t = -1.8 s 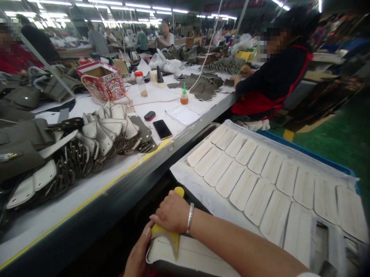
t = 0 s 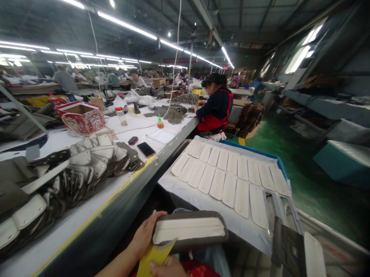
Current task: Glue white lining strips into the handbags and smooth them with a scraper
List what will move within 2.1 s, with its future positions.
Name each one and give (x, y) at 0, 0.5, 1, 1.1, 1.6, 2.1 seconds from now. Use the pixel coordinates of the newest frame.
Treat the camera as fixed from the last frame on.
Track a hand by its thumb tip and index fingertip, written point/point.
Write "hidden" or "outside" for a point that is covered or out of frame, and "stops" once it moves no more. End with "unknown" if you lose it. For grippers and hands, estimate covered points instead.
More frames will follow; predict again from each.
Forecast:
yellow plastic scraper: (153, 260) (165, 257) (173, 259) (193, 262) (180, 271) (159, 255)
left hand: (158, 212)/(167, 215) (164, 214)/(168, 219) (158, 204)/(168, 212) (145, 210)/(160, 210) (166, 249)/(163, 225) (161, 236)/(159, 229)
right hand: (147, 267)/(139, 267) (158, 265)/(153, 265) (175, 254)/(167, 261) (196, 252)/(187, 255) (183, 262)/outside (163, 246)/(156, 263)

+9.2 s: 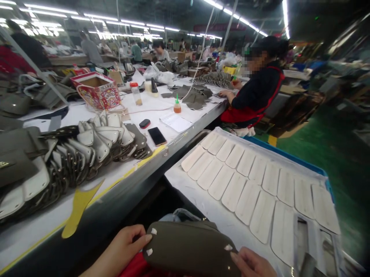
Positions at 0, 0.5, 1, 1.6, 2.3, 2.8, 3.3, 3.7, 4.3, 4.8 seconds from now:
olive-gray handbag: (191, 239) (185, 245) (202, 251) (188, 256) (192, 244) (192, 245) (188, 251) (191, 254) (186, 242) (187, 245)
olive-gray studded base panel: (190, 248) (185, 252) (198, 256) (187, 259) (192, 249) (191, 247) (188, 256) (191, 260) (186, 248) (185, 250)
left hand: (151, 233)/(142, 247) (150, 236)/(140, 244) (178, 252)/(184, 230) outside/(230, 245) (228, 275)/(233, 245) (227, 272)/(233, 245) outside/(232, 250) outside outside/(227, 259) outside/(225, 253)

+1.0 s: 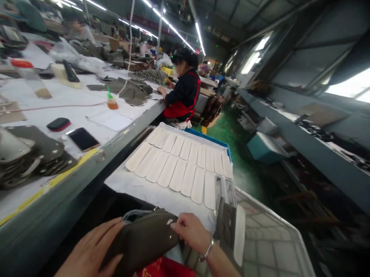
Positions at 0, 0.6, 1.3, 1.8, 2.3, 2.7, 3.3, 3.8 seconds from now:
olive-gray handbag: (145, 235) (129, 249) (133, 235) (132, 236) (128, 244) (131, 245) (127, 237) (130, 239)
olive-gray studded base panel: (140, 242) (127, 252) (133, 239) (132, 239) (128, 249) (130, 251) (128, 243) (129, 245)
left hand: (119, 252)/(123, 227) (169, 246)/(170, 216) (170, 240)/(171, 215) (168, 239)/(172, 215) (161, 248)/(170, 219) (172, 252)/(177, 245) (163, 247)/(166, 228) (166, 248)/(165, 225)
right hand: (173, 224)/(177, 230) (175, 228)/(180, 233) (178, 227)/(182, 231) (177, 228)/(181, 231) (174, 230)/(181, 232) (174, 230)/(182, 229) (175, 230)/(177, 222) (173, 227)/(172, 210)

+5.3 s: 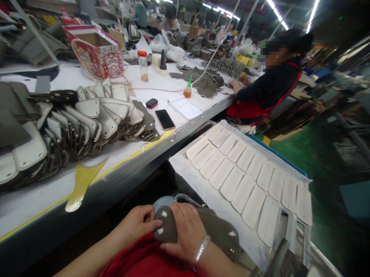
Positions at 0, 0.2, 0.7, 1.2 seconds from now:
olive-gray handbag: (199, 227) (201, 225) (201, 229) (206, 235)
olive-gray studded base panel: (198, 233) (198, 230) (201, 236) (204, 239)
left hand: (162, 222)/(149, 225) (162, 219)/(149, 223) (180, 240)/(185, 207) (203, 252)/(206, 221)
right hand: (161, 249)/(168, 210) (159, 242)/(167, 208) (211, 270)/(214, 213) (212, 266)/(214, 221)

